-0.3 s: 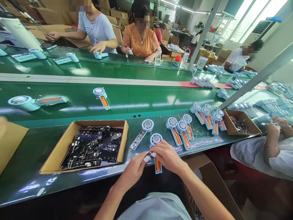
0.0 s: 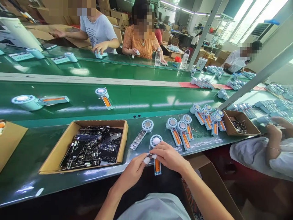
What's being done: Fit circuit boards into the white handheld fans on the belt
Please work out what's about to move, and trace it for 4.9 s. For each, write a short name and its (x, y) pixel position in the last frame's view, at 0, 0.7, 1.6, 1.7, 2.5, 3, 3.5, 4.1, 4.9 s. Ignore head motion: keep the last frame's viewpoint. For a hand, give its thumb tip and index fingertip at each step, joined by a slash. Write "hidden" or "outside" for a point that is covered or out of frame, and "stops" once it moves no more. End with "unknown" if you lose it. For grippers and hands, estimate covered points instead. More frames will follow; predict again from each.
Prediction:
black circuit board: (149, 156) (144, 157) (144, 158) (144, 158) (142, 162) (141, 160) (137, 160) (141, 159) (143, 161)
left hand: (148, 159)/(151, 163) (144, 159)/(146, 150) (148, 157)/(152, 158) (147, 158)/(151, 158) (145, 160)/(148, 154) (145, 159)/(149, 153) (141, 158)/(144, 148) (140, 161)/(150, 154) (144, 161)/(148, 155)
right hand: (154, 154)/(149, 156) (162, 157)/(154, 156) (154, 155)/(149, 157) stops

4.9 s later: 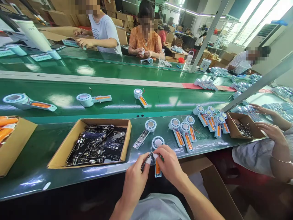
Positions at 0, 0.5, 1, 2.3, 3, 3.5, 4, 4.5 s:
black circuit board: (146, 160) (151, 157) (150, 159) (149, 159) (148, 159) (150, 156) (169, 169) (168, 168)
left hand: (147, 161)/(151, 155) (149, 164)/(153, 155) (147, 162)/(155, 156) (145, 162)/(154, 156) (147, 159)/(155, 156) (148, 156)/(157, 153) (157, 159)/(157, 155) (154, 156)/(158, 152)
right hand: (158, 154)/(152, 155) (156, 154)/(151, 156) (156, 155)/(152, 157) (156, 155)/(151, 157) (156, 155)/(151, 157) (156, 155)/(151, 154) (158, 157)/(159, 158) (165, 156)/(163, 156)

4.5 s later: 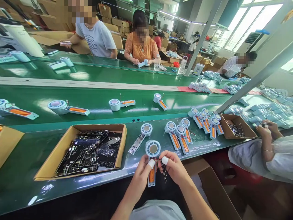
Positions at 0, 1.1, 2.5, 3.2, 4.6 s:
pale blue handheld fan: (152, 158) (149, 157) (151, 151) (157, 148) (159, 137)
black circuit board: (164, 172) (151, 170) (155, 164) (157, 155) (160, 145)
left hand: (151, 161)/(154, 156) (146, 157)/(151, 155) (148, 156)/(149, 149) (157, 155)/(158, 150) (144, 158)/(146, 146)
right hand: (161, 160)/(160, 160) (151, 170)/(155, 180) (157, 169)/(154, 152) (160, 171)/(159, 151) (161, 155)/(157, 141)

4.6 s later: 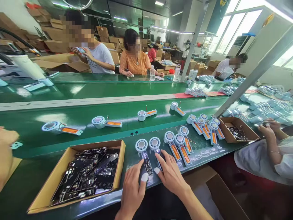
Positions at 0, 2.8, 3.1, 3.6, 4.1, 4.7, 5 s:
pale blue handheld fan: (157, 150) (186, 105) stops
pale blue handheld fan: (144, 154) (181, 105) stops
pale blue handheld fan: (177, 109) (132, 109) (132, 110) (154, 133) (166, 140) (165, 138) (164, 139)
pale blue handheld fan: (146, 114) (127, 114) (126, 113) (146, 135) (156, 140) (152, 136) (155, 139)
pale blue handheld fan: (105, 123) (105, 123) (111, 119) (135, 149) (155, 153) (155, 153) (152, 150)
bunch of three handheld fans: (179, 144) (179, 144) (179, 144) (179, 144) (181, 144) (181, 140) (181, 138)
right hand: (161, 169)/(155, 154) (132, 115)/(135, 113) (128, 126)/(131, 113) (141, 151)/(149, 142) (173, 153)/(177, 141) (192, 116)/(194, 111) (189, 121)/(191, 122)

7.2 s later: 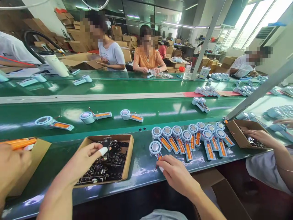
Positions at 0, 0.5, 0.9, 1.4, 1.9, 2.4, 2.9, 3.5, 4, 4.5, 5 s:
pale blue handheld fan: (157, 153) (158, 148) (154, 152) (152, 158) (157, 157) stops
black circuit board: (105, 153) (144, 164) (140, 171) (141, 171) (145, 165) (146, 162) (148, 161) (151, 162) (151, 163) (152, 164) (151, 165)
left hand: (110, 147)/(105, 148) (145, 169)/(140, 162) (144, 176)/(142, 168) (146, 169)/(145, 173) (149, 162)/(150, 166) (154, 159)/(154, 164) (149, 161)/(151, 167) (148, 168)/(152, 171) (149, 167)/(153, 172) stops
right hand: (167, 164)/(158, 165) (160, 153)/(158, 156) (155, 165)/(155, 170) (157, 159)/(154, 160) (157, 165)/(151, 167) (158, 163)/(151, 161) (158, 161)/(152, 163) (158, 161)/(155, 164) (157, 161)/(155, 165) (156, 162)/(154, 165) (158, 161)/(153, 162)

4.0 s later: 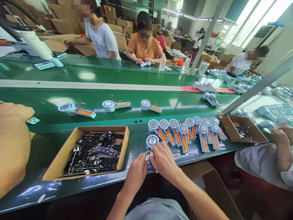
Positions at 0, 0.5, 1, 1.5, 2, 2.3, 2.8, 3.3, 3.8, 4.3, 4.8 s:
pale blue handheld fan: (152, 147) (153, 147) (153, 148) (153, 149) (152, 150) (153, 150) (153, 150) (153, 152) (152, 154) (153, 153) (153, 150)
black circuit board: (147, 154) (148, 155) (148, 156) (145, 157) (142, 162) (143, 161) (140, 162) (140, 161) (142, 162) (141, 164) (147, 160)
left hand: (145, 158)/(149, 163) (146, 159)/(150, 163) (147, 159)/(150, 162) (142, 159)/(147, 154) (148, 159)/(150, 162) (144, 161)/(144, 154) (144, 162)/(147, 155) (143, 162)/(146, 151) (140, 168)/(151, 161) (143, 164)/(146, 158) (145, 167)/(147, 157)
right hand: (153, 153)/(152, 156) (153, 153)/(150, 156) (154, 153)/(149, 153) (153, 160)/(149, 163) (152, 160)/(145, 161) (152, 155)/(149, 156) (152, 154)/(147, 155) (161, 155)/(153, 149) (148, 156)/(148, 152) (152, 159)/(146, 159) (152, 158)/(148, 160)

